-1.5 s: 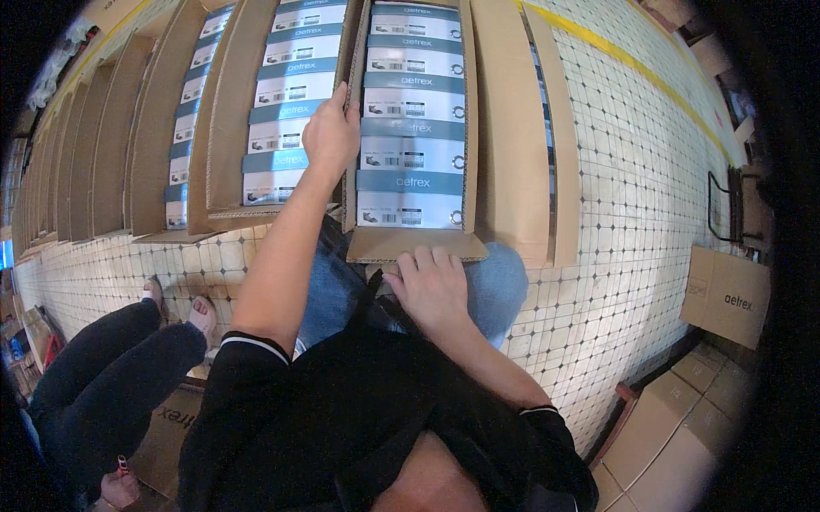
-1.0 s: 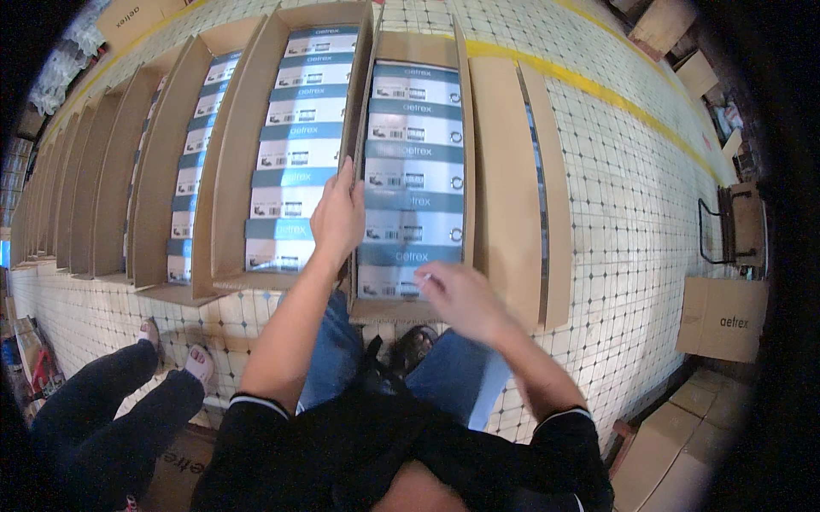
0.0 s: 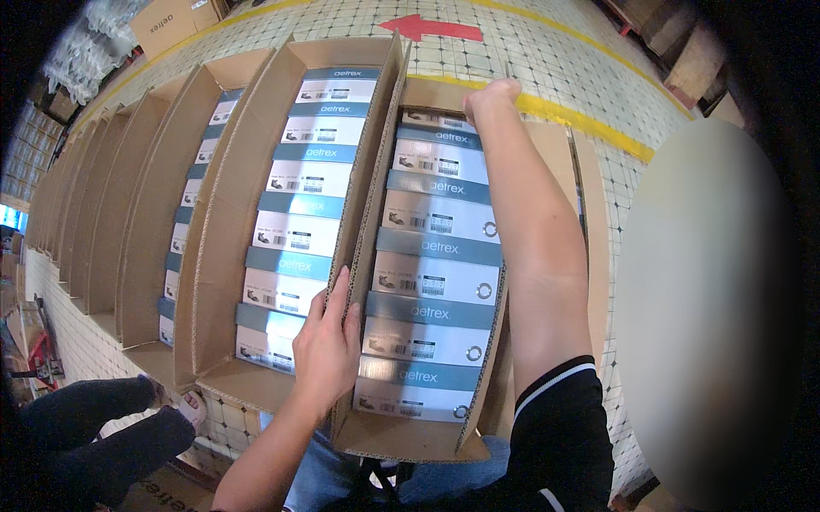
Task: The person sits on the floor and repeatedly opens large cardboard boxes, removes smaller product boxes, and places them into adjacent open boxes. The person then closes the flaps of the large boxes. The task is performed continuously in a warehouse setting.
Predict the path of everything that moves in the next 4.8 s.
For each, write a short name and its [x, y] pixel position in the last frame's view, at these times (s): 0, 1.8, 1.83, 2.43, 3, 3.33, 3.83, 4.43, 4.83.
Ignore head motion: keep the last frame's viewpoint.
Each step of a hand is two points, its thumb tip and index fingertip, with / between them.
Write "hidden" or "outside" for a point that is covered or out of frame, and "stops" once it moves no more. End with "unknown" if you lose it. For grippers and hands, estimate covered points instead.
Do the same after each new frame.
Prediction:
cardboard carton of shoe boxes: [429, 262] [414, 238] stops
cardboard carton of shoe boxes: [579, 192] [546, 303] [547, 301] [580, 294] [598, 279] [599, 284] [565, 276] [555, 280] [556, 306]
left hand: [353, 308]/[341, 268] [532, 448]/[515, 421] [531, 454]/[513, 426] [629, 325]/[586, 329] [694, 123]/[653, 162] [699, 126]/[658, 167] [528, 395]/[517, 378] [527, 268]/[510, 213] [530, 268]/[512, 213]
right hand: [501, 83]/[487, 84] [524, 447]/[539, 429] [530, 449]/[549, 434] [676, 360]/[675, 353] [742, 260]/[725, 263] [743, 261]/[725, 267] [584, 412]/[596, 402] [543, 388]/[547, 392] [534, 442]/[537, 454]

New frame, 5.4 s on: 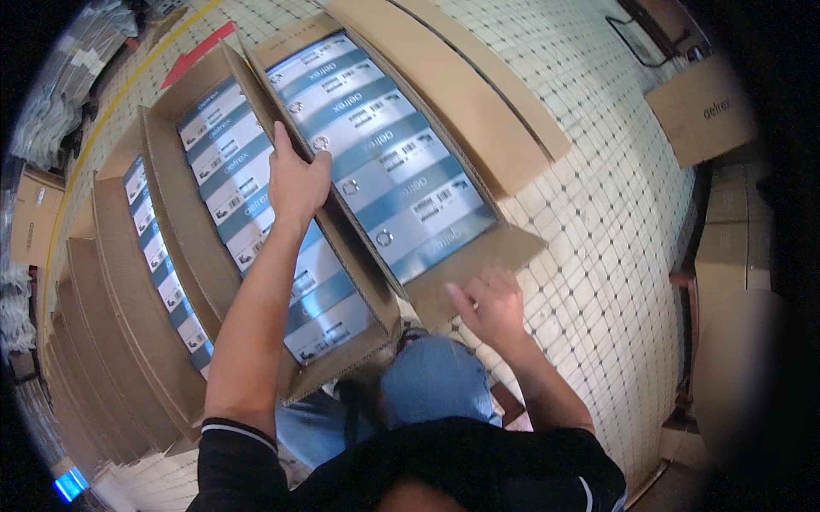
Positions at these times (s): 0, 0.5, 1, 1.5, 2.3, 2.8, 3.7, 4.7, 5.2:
cardboard carton of shoe boxes: [378, 160] [364, 137] [352, 133] [324, 86] [343, 114] stops
left hand: [317, 150]/[272, 127] [276, 96]/[260, 92] [286, 112]/[267, 103] [287, 115]/[267, 105] [259, 449]/[265, 442] [145, 338]/[153, 332] [182, 411]/[185, 404] [463, 394]/[441, 371] [494, 336]/[466, 343]
right hand: [449, 290]/[469, 298] [441, 272]/[459, 283] [334, 69]/[331, 87] outside outside outside/[521, 492] outside [621, 444]/[613, 445] [686, 343]/[673, 346]

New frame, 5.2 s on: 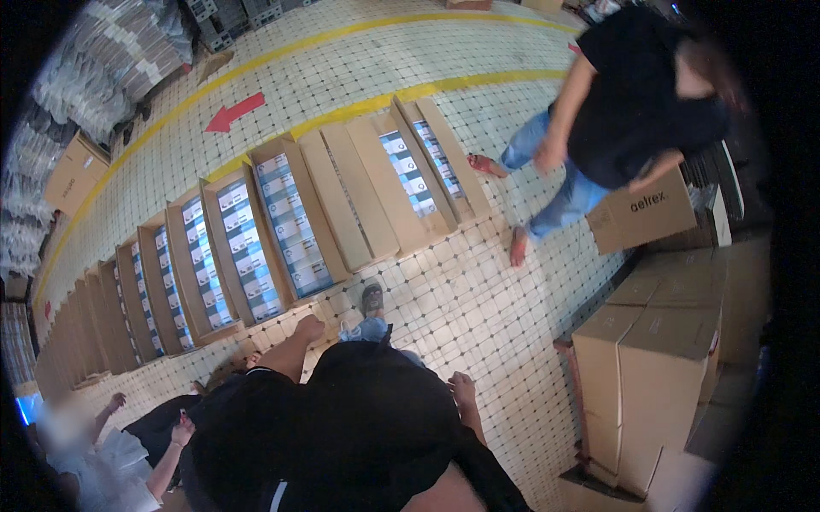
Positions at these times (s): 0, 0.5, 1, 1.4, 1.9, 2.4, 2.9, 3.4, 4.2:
left hand: [325, 325]/[318, 326] [369, 282]/[363, 284] [459, 273]/[450, 280] [497, 172]/[491, 177] [475, 121]/[468, 126] [444, 86]/[440, 98] [374, 89]/[375, 99] [351, 69]/[357, 76] [326, 138]/[336, 146]
right hand: [456, 372]/[454, 373] [496, 335]/[497, 334] [551, 176]/[546, 179] [576, 161]/[572, 164] [554, 100]/[551, 103] [424, 11]/[421, 12] [343, 29]/[342, 34] [293, 66]/[293, 73] [315, 145]/[321, 149]

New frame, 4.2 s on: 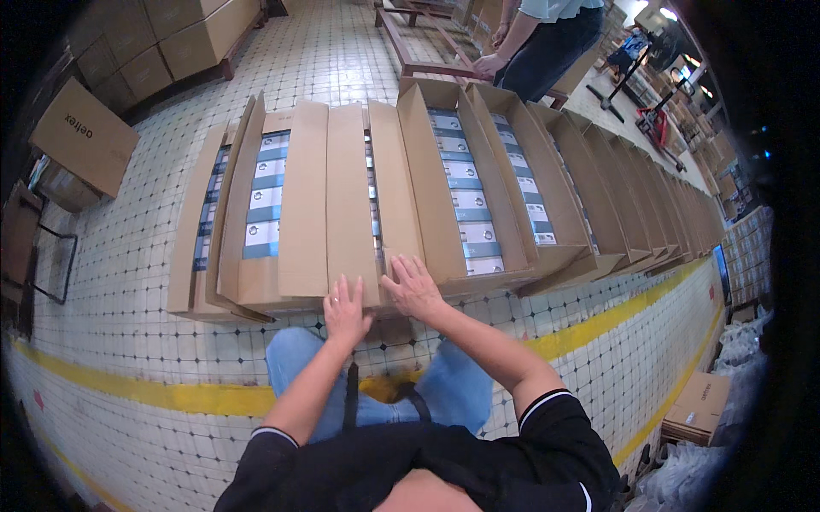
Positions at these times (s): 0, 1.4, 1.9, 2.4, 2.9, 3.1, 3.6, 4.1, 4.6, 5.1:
cardboard carton of shoe boxes: [372, 202] [373, 170] [373, 169] [374, 177] [371, 201] [372, 201] [368, 216] [369, 220] [365, 209] [361, 209]
left hand: [370, 314]/[358, 280] [321, 74]/[305, 83] [323, 71]/[307, 82] [321, 113]/[309, 118] [347, 238]/[328, 210] [348, 233]/[332, 226] [328, 230]/[317, 230] [326, 232]/[316, 230] stops
right hand: [395, 295]/[387, 274] [431, 58]/[434, 54] [427, 55]/[431, 52] [422, 98]/[428, 90] [364, 279]/[370, 260] [362, 265]/[374, 252] [386, 365]/[393, 349] [411, 255]/[413, 247] [428, 252]/[422, 244] [370, 140]/[371, 143]

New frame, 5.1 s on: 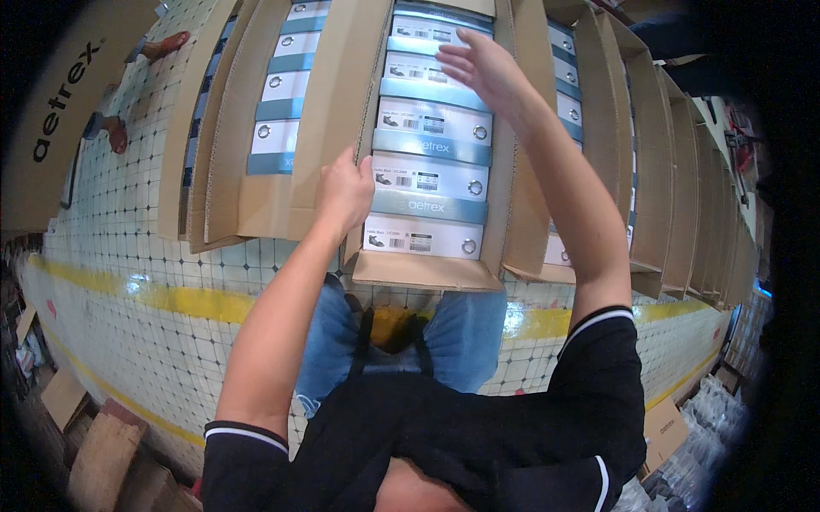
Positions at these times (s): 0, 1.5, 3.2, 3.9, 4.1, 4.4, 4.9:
cardboard carton of shoe boxes: [429, 141] [427, 107] [159, 221] stops
cardboard carton of shoe boxes: [288, 102] [288, 102] [284, 115] [313, 80] [318, 69] [317, 71] [307, 71]
left hand: [368, 160]/[357, 150] [367, 169]/[357, 151] [237, 213]/[236, 198] outside outside outside [248, 145]/[251, 134]
right hand: [460, 34]/[459, 34] outside [351, 225]/[344, 193] outside outside outside [359, 154]/[363, 158]

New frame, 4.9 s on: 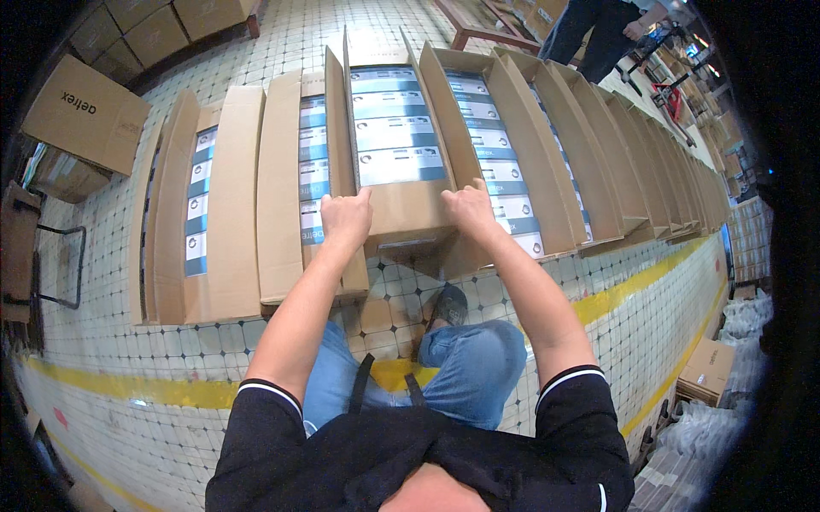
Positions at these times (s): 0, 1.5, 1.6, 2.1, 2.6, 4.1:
cardboard carton of shoe boxes: [397, 143] [403, 181] [404, 180] [403, 174] [404, 162] [402, 132]
left hand: [365, 202]/[364, 194] [360, 182]/[343, 179] [357, 182]/[341, 179] [358, 185]/[341, 181] [360, 187]/[343, 183] [365, 193]/[347, 191]
right hand: [453, 201]/[453, 205] [437, 209]/[443, 199] [451, 203]/[455, 189] [475, 209]/[469, 190] [473, 208]/[467, 191] unknown

